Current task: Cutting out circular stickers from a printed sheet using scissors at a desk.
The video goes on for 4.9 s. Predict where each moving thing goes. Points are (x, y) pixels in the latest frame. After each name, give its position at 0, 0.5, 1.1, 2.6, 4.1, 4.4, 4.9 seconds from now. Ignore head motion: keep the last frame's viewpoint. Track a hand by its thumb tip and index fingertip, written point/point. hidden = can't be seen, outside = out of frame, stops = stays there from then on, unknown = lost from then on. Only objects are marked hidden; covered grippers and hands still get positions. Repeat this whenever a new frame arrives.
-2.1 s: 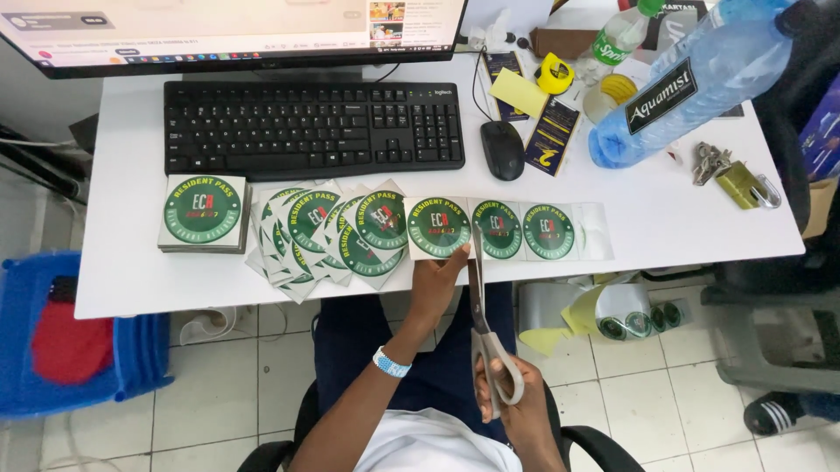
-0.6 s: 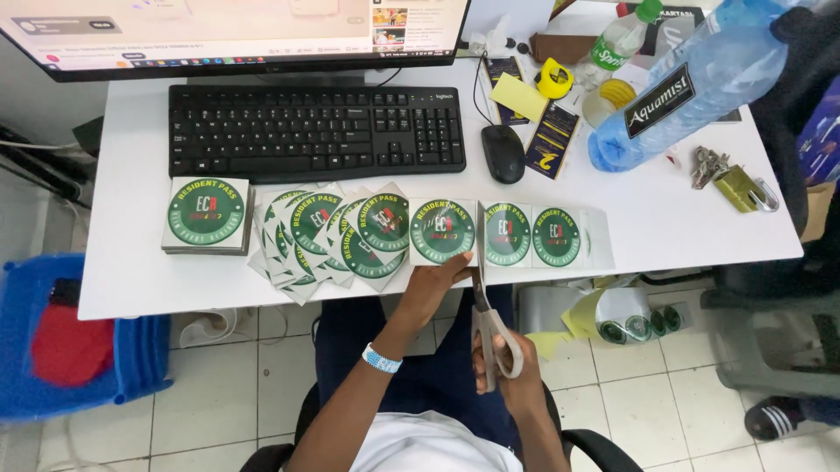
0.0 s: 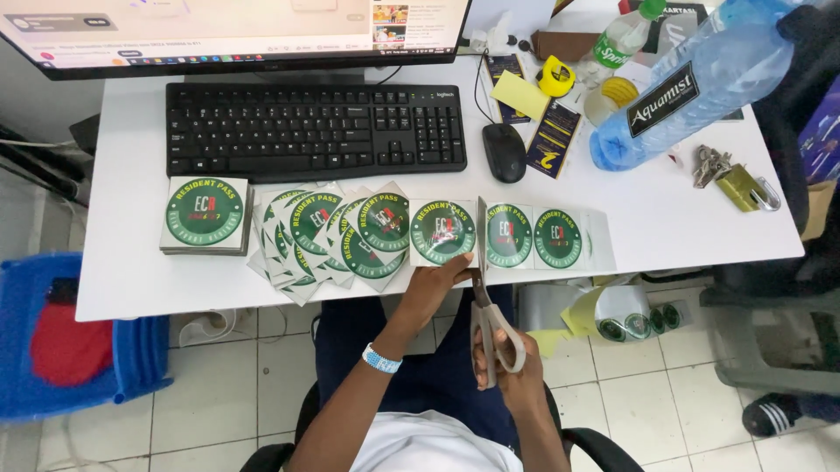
grey-handled scissors: (483, 302) (484, 300) (485, 302) (534, 350) (521, 322) (516, 319) (512, 319)
round green pass sticker: (442, 232) (443, 232) (442, 234) (391, 231) stops
round green pass sticker: (505, 235) (505, 234) (503, 235) (486, 228) stops
printed sticker strip with blank end: (559, 239) (559, 237) (556, 235) (543, 236) stops
left hand: (471, 256)/(476, 286) (470, 254)/(481, 277) (467, 257)/(479, 268) (485, 248)/(470, 232) (484, 250)/(471, 233) (481, 247)/(466, 227) (479, 247)/(453, 214)
right hand: (496, 327)/(475, 343) (492, 331)/(477, 346) (489, 332)/(482, 346) (552, 379)/(528, 396) (529, 344)/(508, 364) (530, 346)/(505, 361) (522, 346)/(499, 363)

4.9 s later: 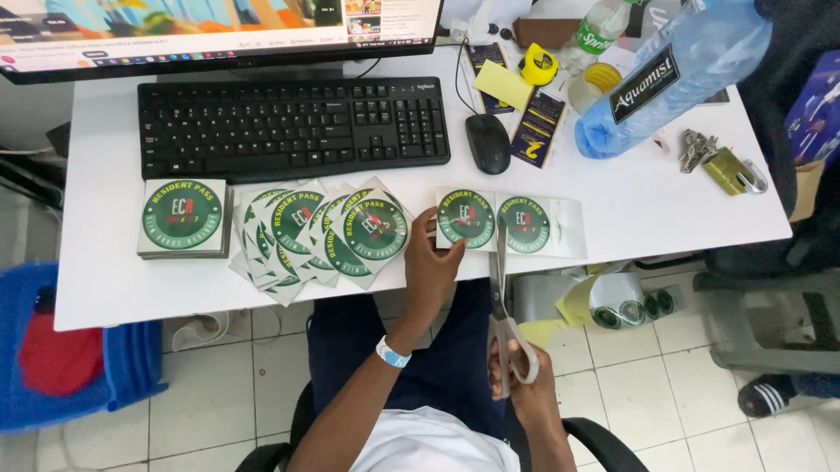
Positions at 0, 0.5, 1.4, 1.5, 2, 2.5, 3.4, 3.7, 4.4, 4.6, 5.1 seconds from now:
grey-handled scissors: (500, 312) (499, 310) (481, 322) (481, 321) (482, 314) (482, 315) (482, 316) (482, 316) (483, 316) (482, 308) (479, 293)
round green pass sticker: (466, 219) (470, 215) (433, 222) stops
printed sticker strip with blank end: (525, 224) (522, 226) (497, 225) stops
left hand: (464, 240)/(438, 209) (469, 239)/(440, 208) (459, 241)/(475, 236) (459, 241)/(473, 242) (462, 245)/(476, 248) (462, 246)/(477, 246) (464, 246)/(480, 248) (464, 245)/(476, 247) (463, 247)/(479, 249) (464, 248)/(477, 251) (464, 248)/(472, 255)
right hand: (510, 339)/(489, 357) (512, 337)/(491, 355) (492, 353)/(476, 369) (494, 354)/(477, 369) (495, 343)/(475, 358) (492, 344)/(475, 358) (490, 345)/(476, 361) (488, 345)/(476, 361) (489, 347)/(479, 360) (492, 336)/(480, 353) (491, 318)/(474, 336)

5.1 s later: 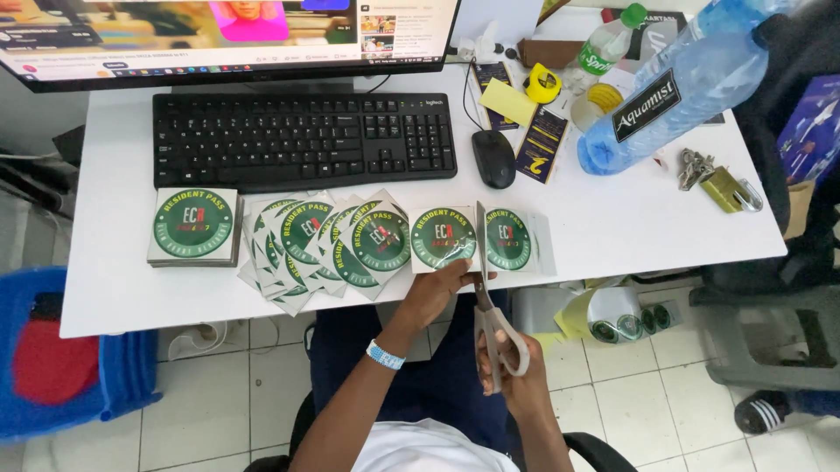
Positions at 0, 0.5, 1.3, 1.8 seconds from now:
left hand: (471, 261)/(478, 267) (471, 262)/(462, 275) (474, 264)/(485, 270) (461, 241)/(473, 250)

